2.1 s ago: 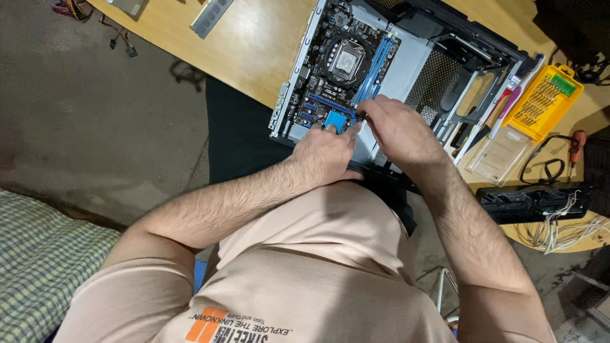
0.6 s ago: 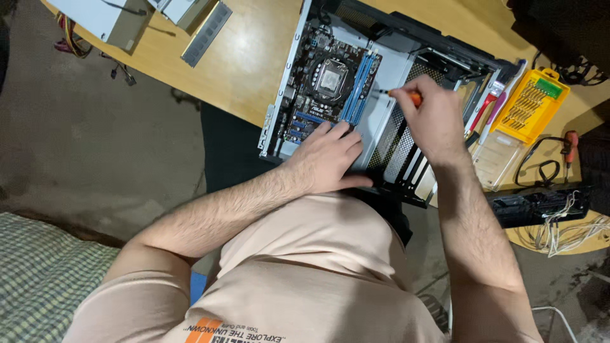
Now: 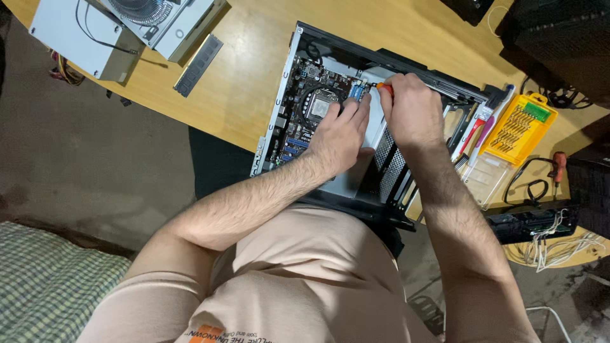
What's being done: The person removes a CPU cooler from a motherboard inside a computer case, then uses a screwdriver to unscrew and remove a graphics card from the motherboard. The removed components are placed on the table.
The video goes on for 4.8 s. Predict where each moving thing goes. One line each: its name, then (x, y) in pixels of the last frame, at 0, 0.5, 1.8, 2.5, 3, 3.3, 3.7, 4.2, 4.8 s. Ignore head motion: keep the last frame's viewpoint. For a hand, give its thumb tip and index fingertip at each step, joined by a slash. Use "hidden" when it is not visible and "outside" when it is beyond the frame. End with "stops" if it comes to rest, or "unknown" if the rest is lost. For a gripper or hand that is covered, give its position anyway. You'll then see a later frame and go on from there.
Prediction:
left hand: (370, 150)/(368, 104) (377, 150)/(369, 101) (360, 131)/(367, 107) (358, 133)/(365, 109) (365, 135)/(368, 104) (374, 151)/(368, 107) (369, 146)/(365, 110) (358, 135)/(368, 104) (369, 150)/(367, 104)
right hand: (382, 90)/(388, 87) (380, 90)/(385, 87) (367, 91)/(385, 90) (366, 93)/(384, 83) (374, 93)/(373, 88) (372, 96)/(374, 88) (368, 94)/(378, 83) (379, 99)/(377, 92) (383, 107)/(384, 102)

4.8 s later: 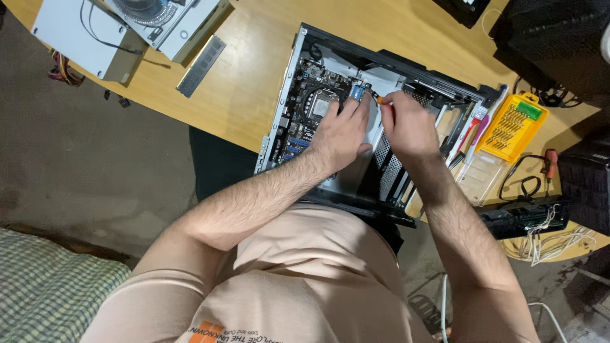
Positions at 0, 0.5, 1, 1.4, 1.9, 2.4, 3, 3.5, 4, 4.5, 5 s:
orange-handled precision screwdriver: (381, 100) (393, 111) (394, 167) (401, 191) (407, 183) (376, 105) (375, 107) (375, 107) (396, 134) (428, 174) (432, 178)
small metal screw: hidden hidden hidden hidden hidden hidden hidden hidden (391, 110) (426, 153) (422, 159)
left hand: (370, 148)/(367, 104) (369, 110)/(366, 102) (354, 93)/(362, 79) (345, 96)/(361, 67) (365, 82)/(366, 76) (350, 103)/(357, 88) (355, 108)/(356, 89) (356, 109)/(357, 89) (380, 112)/(388, 85) (423, 151)/(431, 151) (420, 157)/(426, 155)
right hand: (383, 106)/(384, 101) (390, 115)/(390, 110) (392, 171)/(392, 163) (403, 196)/(403, 183) (408, 190)/(408, 173) (376, 118)/(377, 98) (375, 117)/(376, 97) (376, 116)/(374, 97) (399, 145)/(396, 125) (429, 184)/(431, 163) (434, 189)/(433, 168)

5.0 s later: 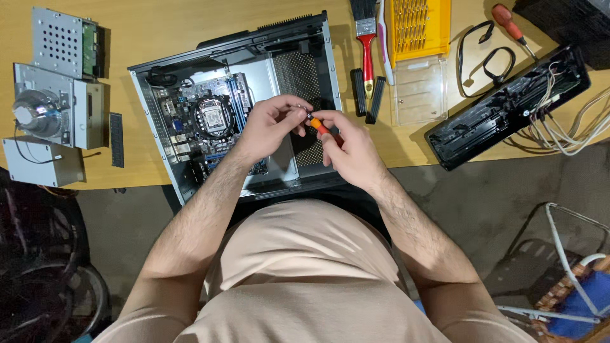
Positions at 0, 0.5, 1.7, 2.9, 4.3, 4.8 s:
orange-handled precision screwdriver: (320, 127) (366, 163) (358, 174) (173, 89) (182, 88) (169, 94)
left hand: (302, 113)/(309, 107) (372, 105)/(373, 104) (311, 157)/(307, 161) (236, 128)/(192, 101) (243, 124)/(206, 98) (242, 124)/(201, 98)
right hand: (329, 135)/(315, 116) (370, 166)/(366, 154) (364, 183)/(361, 169) (176, 91)/(176, 86) (175, 89)/(195, 72) (166, 91)/(171, 85)

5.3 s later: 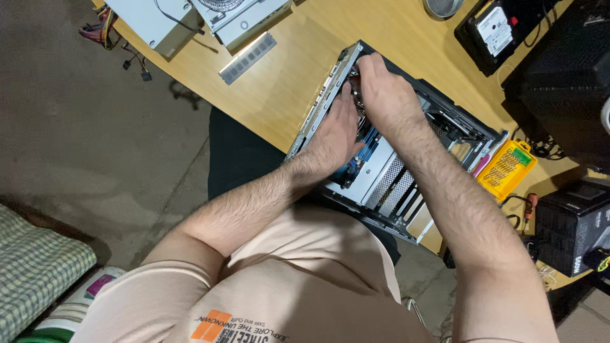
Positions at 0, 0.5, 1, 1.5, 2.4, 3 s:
orange-handled precision screwdriver: (356, 84) (355, 84) (353, 82) (353, 82) (355, 86) (395, 134)
left hand: (365, 144)/(353, 98) (364, 145)/(351, 99) (362, 144)/(350, 99) (362, 144)/(352, 98) (361, 143)/(351, 102) (369, 134)/(368, 100)
right hand: (369, 84)/(363, 74) (363, 87)/(363, 77) (349, 86)/(364, 77) (354, 82)/(360, 79) (357, 90)/(364, 81) (389, 134)/(395, 128)

